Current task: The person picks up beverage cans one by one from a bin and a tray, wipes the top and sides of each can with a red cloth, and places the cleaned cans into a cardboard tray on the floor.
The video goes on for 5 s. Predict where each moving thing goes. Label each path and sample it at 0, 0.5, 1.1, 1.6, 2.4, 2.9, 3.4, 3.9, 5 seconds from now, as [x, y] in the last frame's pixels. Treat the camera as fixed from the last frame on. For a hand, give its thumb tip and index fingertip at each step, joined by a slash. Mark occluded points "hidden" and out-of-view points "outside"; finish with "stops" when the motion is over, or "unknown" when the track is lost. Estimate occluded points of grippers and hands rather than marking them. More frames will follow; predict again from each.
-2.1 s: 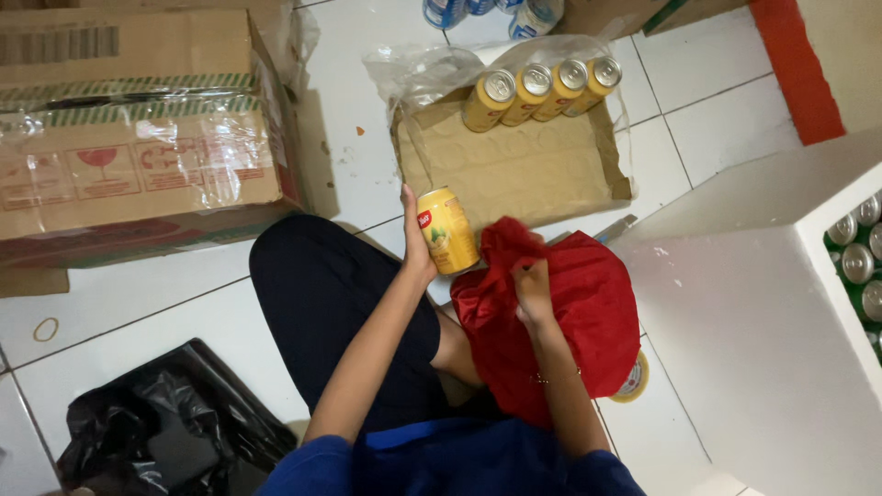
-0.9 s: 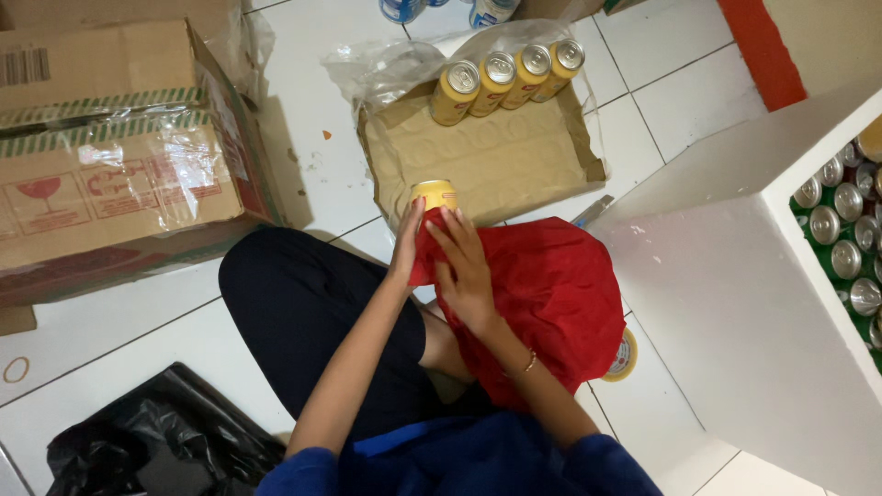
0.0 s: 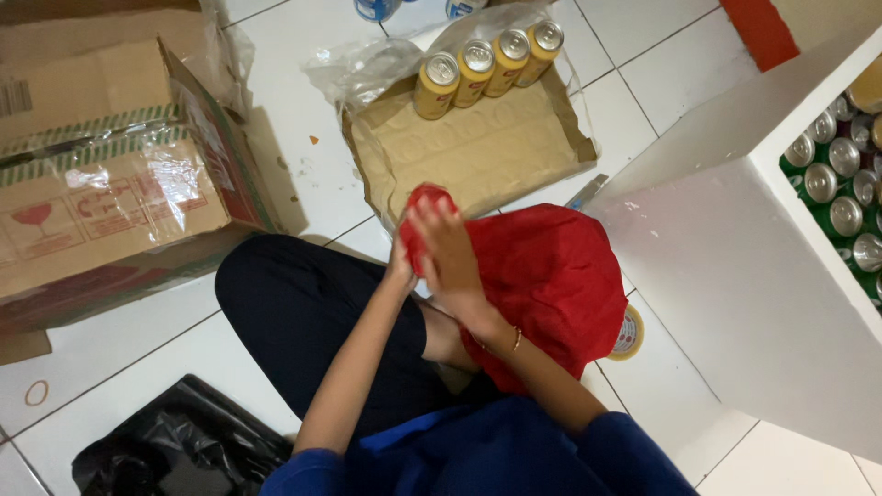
yellow beverage can: [426, 230] [426, 239] [426, 230] [434, 235] [423, 223] [426, 232] [429, 231] [424, 230] [414, 211]
left hand: [412, 200]/[431, 198] [416, 202]/[425, 199] [412, 196]/[442, 194] [415, 202]/[432, 200] [394, 193]/[420, 186] [408, 197]/[428, 194] [425, 205]/[413, 193] [409, 195]/[430, 190] [397, 189]/[416, 184]
right hand: [424, 252]/[416, 217] [432, 245]/[425, 206] [424, 260]/[418, 219] [451, 234]/[454, 195] [424, 265]/[418, 224] [439, 239]/[437, 200] [454, 210]/[448, 191] [439, 244]/[432, 200] [427, 249]/[420, 202]

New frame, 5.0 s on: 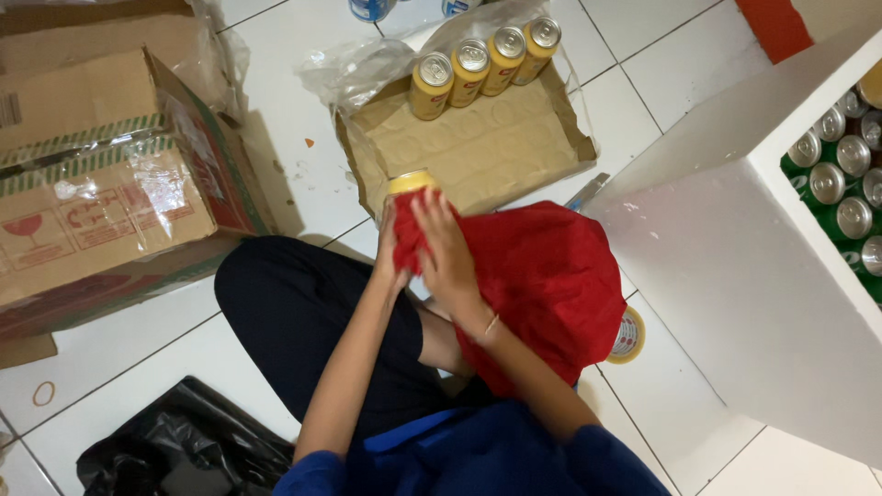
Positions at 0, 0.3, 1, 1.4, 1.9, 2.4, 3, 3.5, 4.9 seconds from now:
yellow beverage can: [412, 215] [412, 219] [409, 215] [413, 217] [412, 216] [405, 212] [392, 221] [392, 207] [407, 209]
left hand: [395, 194]/[415, 188] [385, 201]/[414, 195] [394, 192]/[417, 193] [385, 199]/[417, 194] [383, 198]/[415, 187] [381, 196]/[414, 192] [359, 206]/[409, 185] [388, 200]/[408, 186] [422, 208]/[413, 193]
right hand: [423, 254]/[415, 208] [437, 235]/[441, 209] [423, 264]/[426, 222] [434, 211]/[432, 183] [413, 251]/[404, 201] [422, 270]/[424, 224] [425, 258]/[426, 222] [458, 246]/[466, 226] [491, 243]/[501, 226]

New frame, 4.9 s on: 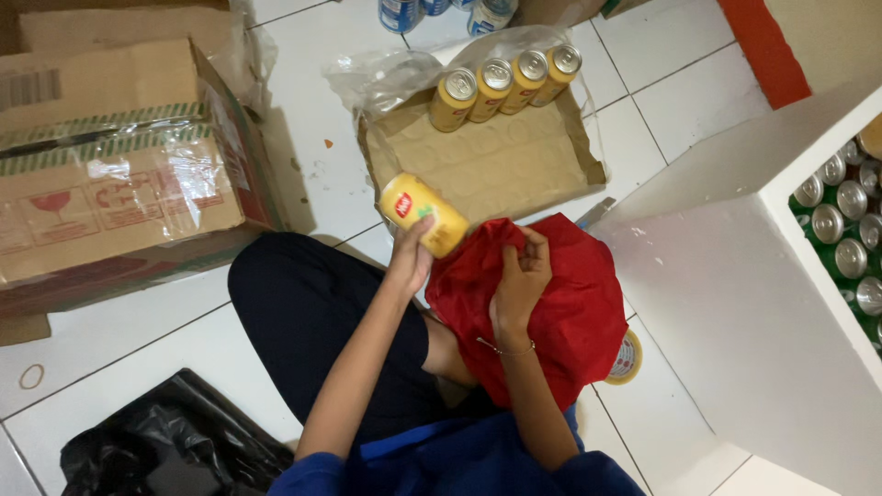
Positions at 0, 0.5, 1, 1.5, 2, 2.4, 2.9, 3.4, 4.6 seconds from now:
yellow beverage can: [423, 215] [411, 212] [419, 213] [423, 218] [448, 235] [451, 232] [461, 251] [442, 241] [415, 238]
left hand: [439, 215]/[429, 200] [412, 203]/[423, 199] [421, 204]/[429, 199] [455, 237]/[426, 202] [461, 263]/[453, 214] [456, 267]/[445, 213] [476, 286]/[465, 227] [471, 273]/[443, 214] [398, 226]/[414, 213]
right hand: [503, 255]/[515, 239] [451, 260]/[450, 243] [457, 258]/[459, 243] [527, 234]/[530, 222] [470, 253]/[461, 225] [461, 264]/[450, 241] [505, 231]/[481, 222] [477, 245]/[461, 243] [455, 251]/[441, 234]

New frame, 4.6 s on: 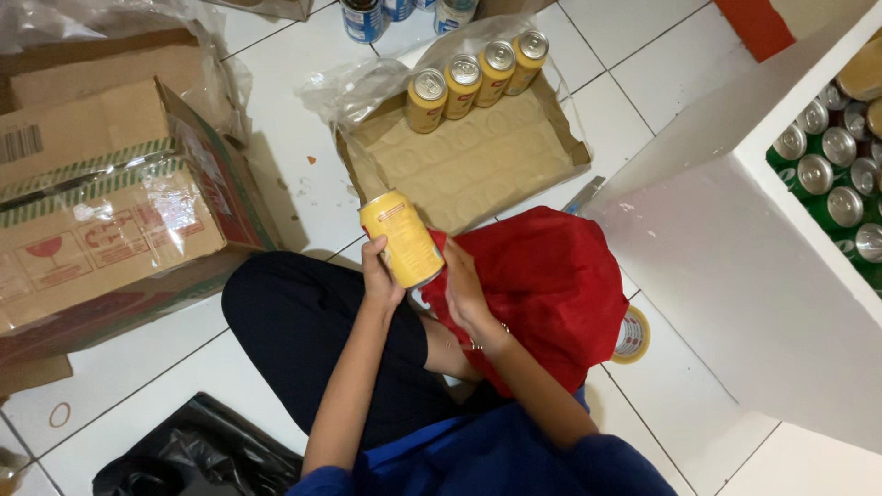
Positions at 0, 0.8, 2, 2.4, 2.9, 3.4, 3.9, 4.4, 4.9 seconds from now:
yellow beverage can: [401, 240] [389, 224] [372, 222] [395, 220] [426, 230] [414, 187] [401, 150] [391, 122] [398, 115]
left hand: [382, 230]/[398, 216] [388, 212]/[396, 204] [368, 212]/[377, 205] [418, 223]/[373, 201] [459, 258]/[409, 206] [449, 209]/[397, 167] [435, 138]/[377, 123] [436, 122]/[381, 92] [428, 109]/[389, 84]
right hand: [439, 248]/[423, 233] [446, 258]/[441, 232] [428, 245]/[417, 223] [433, 249]/[426, 229] [443, 263]/[435, 246] [447, 249]/[431, 250] stops

